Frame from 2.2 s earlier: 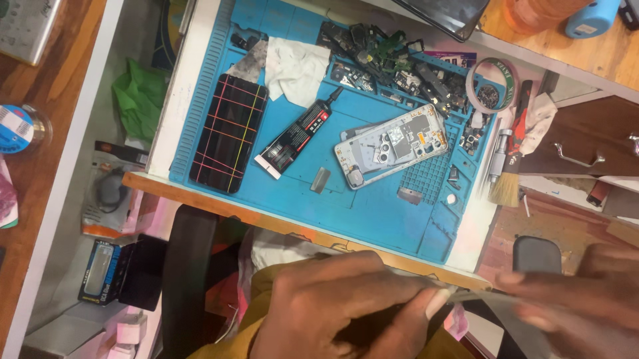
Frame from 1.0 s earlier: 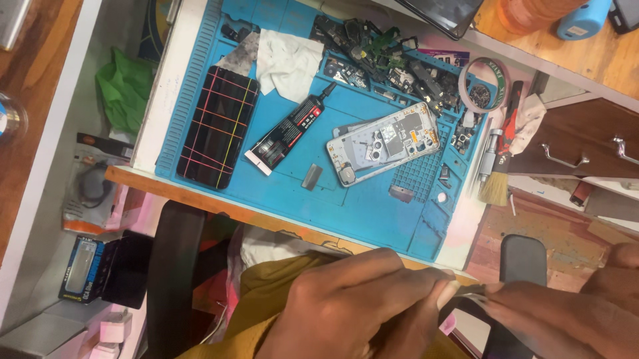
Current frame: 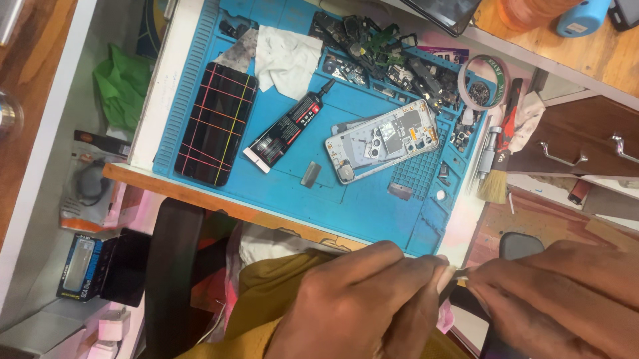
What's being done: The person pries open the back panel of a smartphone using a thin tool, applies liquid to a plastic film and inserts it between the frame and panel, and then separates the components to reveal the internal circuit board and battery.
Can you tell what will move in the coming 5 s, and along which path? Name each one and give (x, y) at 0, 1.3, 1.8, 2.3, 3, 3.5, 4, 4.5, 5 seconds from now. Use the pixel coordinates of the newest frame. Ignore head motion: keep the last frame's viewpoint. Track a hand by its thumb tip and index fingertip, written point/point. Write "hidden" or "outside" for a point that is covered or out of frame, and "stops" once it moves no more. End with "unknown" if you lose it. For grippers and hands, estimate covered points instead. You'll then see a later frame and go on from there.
black smartphone: (445, 293) (438, 270) (435, 269) (430, 264) (429, 264) (431, 267) (432, 268) (436, 269) hidden
translucent plastic film: hidden hidden hidden hidden (514, 303) (514, 292) (507, 278) (517, 274) (499, 283)
thin notched razor blade: (461, 272) (445, 252) (444, 252) (439, 243) (440, 246) (445, 241) hidden hidden hidden
left hand: (438, 282)/(437, 268) (427, 276)/(428, 262) (422, 266)/(425, 255) (419, 263)/(418, 249) (419, 265)/(419, 255) (420, 267)/(419, 252) (427, 268)/(420, 251) (430, 269)/(423, 256) (431, 269)/(426, 258)
right hand: (481, 302)/(489, 270) (493, 291)/(467, 249) (496, 292)/(468, 249) (504, 284)/(468, 240) (489, 271)/(460, 236) (505, 300)/(452, 243) (460, 251)/(465, 223) (468, 265)/(453, 248) (471, 268)/(459, 244)

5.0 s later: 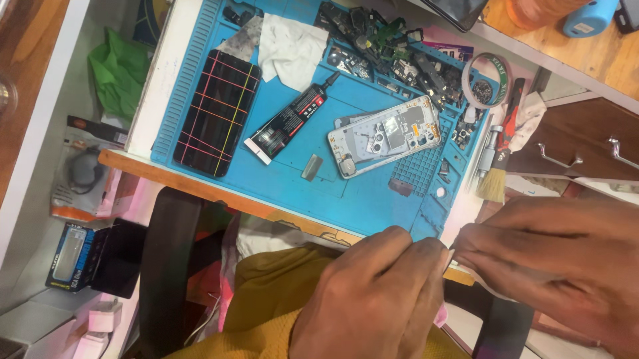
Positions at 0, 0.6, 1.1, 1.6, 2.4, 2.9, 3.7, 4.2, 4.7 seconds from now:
black smartphone: hidden hidden hidden (443, 279) (439, 261) (440, 270) (411, 266) stops
translucent plastic film: (504, 284) (524, 273) (528, 267) (533, 259) (523, 253) (526, 243) (527, 233) (524, 244) (527, 229)
left hand: (440, 268)/(434, 257) (440, 276)/(441, 258) (444, 280)/(441, 261) (437, 270)/(434, 257) (432, 264)/(428, 252) (436, 258)/(439, 242) (441, 273)/(430, 240) (434, 267)/(426, 245) (436, 267)/(429, 246)
right hand: (477, 268)/(465, 244) (479, 270)/(466, 244) (476, 262)/(461, 245) (475, 263)/(466, 239) (466, 255)/(455, 231) (474, 252)/(466, 236) (463, 240)/(453, 228) (463, 246)/(446, 231) (464, 245)/(450, 221)

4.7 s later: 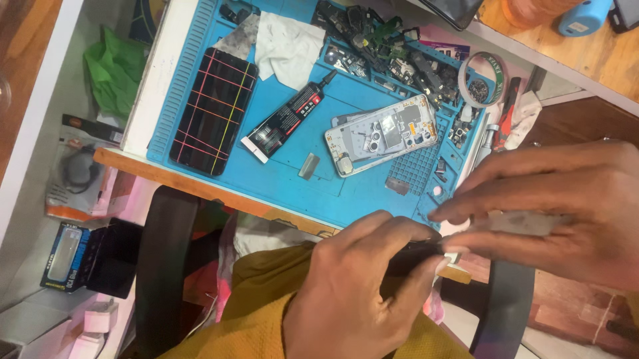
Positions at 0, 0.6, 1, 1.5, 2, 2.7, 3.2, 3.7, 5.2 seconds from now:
black smartphone: (407, 264) (406, 264) (404, 261) (402, 264) (400, 265) (400, 266) (392, 267) (388, 267) (384, 300)
translucent plastic film: (524, 225) (519, 236) (517, 237) (501, 235) (516, 242) (518, 260) (477, 202) (422, 201) (489, 227)
left hand: (435, 264)/(428, 243) (437, 260)/(427, 242) (429, 260)/(423, 240) (433, 263)/(423, 242) (431, 264)/(423, 238) (431, 264)/(424, 244) (422, 267)/(413, 242) (424, 266)/(417, 237) (387, 221)/(419, 247)
right hand: (462, 243)/(447, 218) (458, 244)/(441, 226) (458, 244)/(442, 227) (517, 254)/(457, 205) (495, 232)/(471, 217) (497, 234)/(486, 216) (502, 162)/(498, 156) (488, 110)/(459, 99) (450, 251)/(435, 237)

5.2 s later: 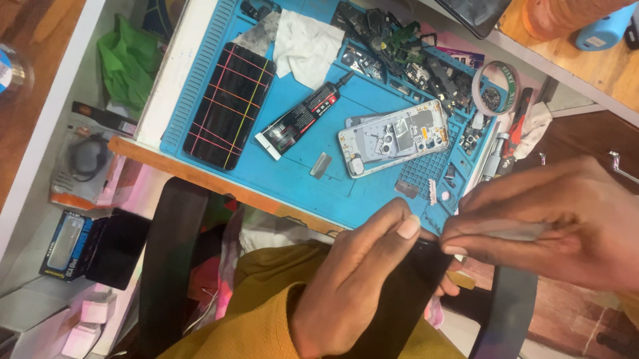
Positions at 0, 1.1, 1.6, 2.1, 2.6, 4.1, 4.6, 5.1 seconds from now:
black smartphone: (401, 299) (388, 295) (369, 281) (379, 280) (398, 292) (406, 302) (393, 301) (385, 298)
translucent plastic film: (504, 232) (450, 194) (448, 170) (450, 174) (465, 180) (481, 189) (493, 195) (477, 197)
orange plastic bottle: (567, 15) (567, 15) outside (569, 187) (554, 201) (564, 202) (606, 71) outside
left hand: (407, 221)/(437, 248) (381, 202)/(453, 230) (348, 185)/(421, 204) (355, 179)/(436, 205) (373, 186)/(454, 216) (392, 191)/(474, 224) (383, 195)/(463, 221) (372, 190)/(455, 219)
right hand: (464, 254)/(449, 240) (552, 79)/(584, 31) outside (555, 116)/(545, 109) (606, 124)/(583, 121) (631, 127)/(610, 103) (617, 34)/(615, 21) outside

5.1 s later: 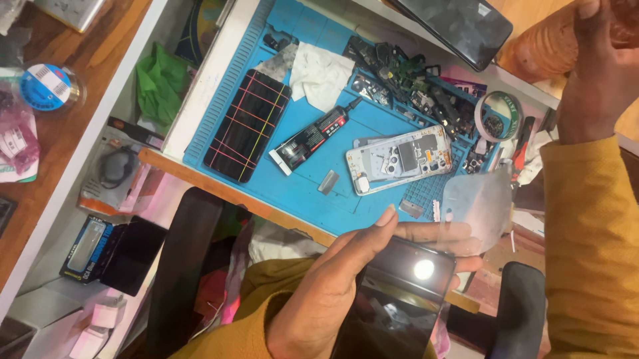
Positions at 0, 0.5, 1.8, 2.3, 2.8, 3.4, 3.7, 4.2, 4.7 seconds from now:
black smartphone: (395, 301) (411, 295) (420, 308) (418, 310) (417, 313) (416, 310) (414, 307) stops
translucent plastic film: (477, 211) (490, 220) (531, 265) (531, 271) (520, 280) (523, 276) (522, 281) (521, 277) (515, 273)
left hand: (385, 203)/(459, 233) (404, 209)/(471, 218) (420, 253)/(436, 234) (407, 240)/(440, 249) (412, 238)/(432, 246) (408, 246)/(438, 239) (416, 232)/(462, 225) (415, 229)/(469, 222) (413, 227)/(452, 205)
right hand: (586, 28)/(590, 13) (498, 259)/(474, 200) (479, 273)/(463, 259) (476, 272)/(465, 261) (476, 290)/(458, 262) (477, 283)/(463, 259) (482, 284)/(464, 259) (479, 283)/(462, 258) (476, 279)/(461, 257)

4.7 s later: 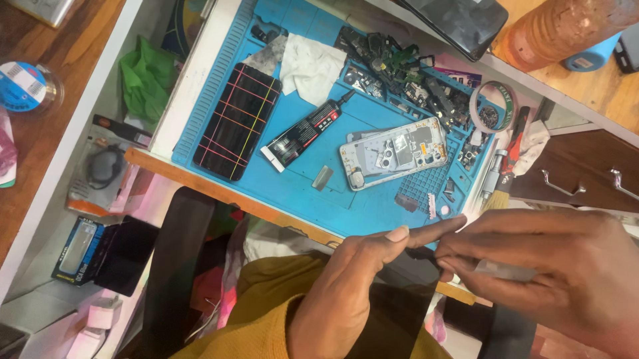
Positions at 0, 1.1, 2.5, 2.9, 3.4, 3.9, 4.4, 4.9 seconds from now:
translucent plastic film: (504, 270) (502, 276) (502, 276) (510, 272) (516, 277) (500, 300) (492, 321) (475, 324)
left hand: (398, 230)/(439, 204) (399, 236)/(434, 197) (400, 237)/(448, 214) (396, 237)/(451, 222) (405, 246)/(453, 249) (398, 245)/(448, 257) (391, 233)/(462, 253) (390, 232)/(458, 255)
right hand: (465, 277)/(451, 255) (464, 278)/(455, 246) (464, 282)/(442, 254) (465, 274)/(453, 251) (467, 279)/(457, 257) (468, 284)/(458, 261) (482, 280)/(482, 270) (471, 289)/(479, 279)

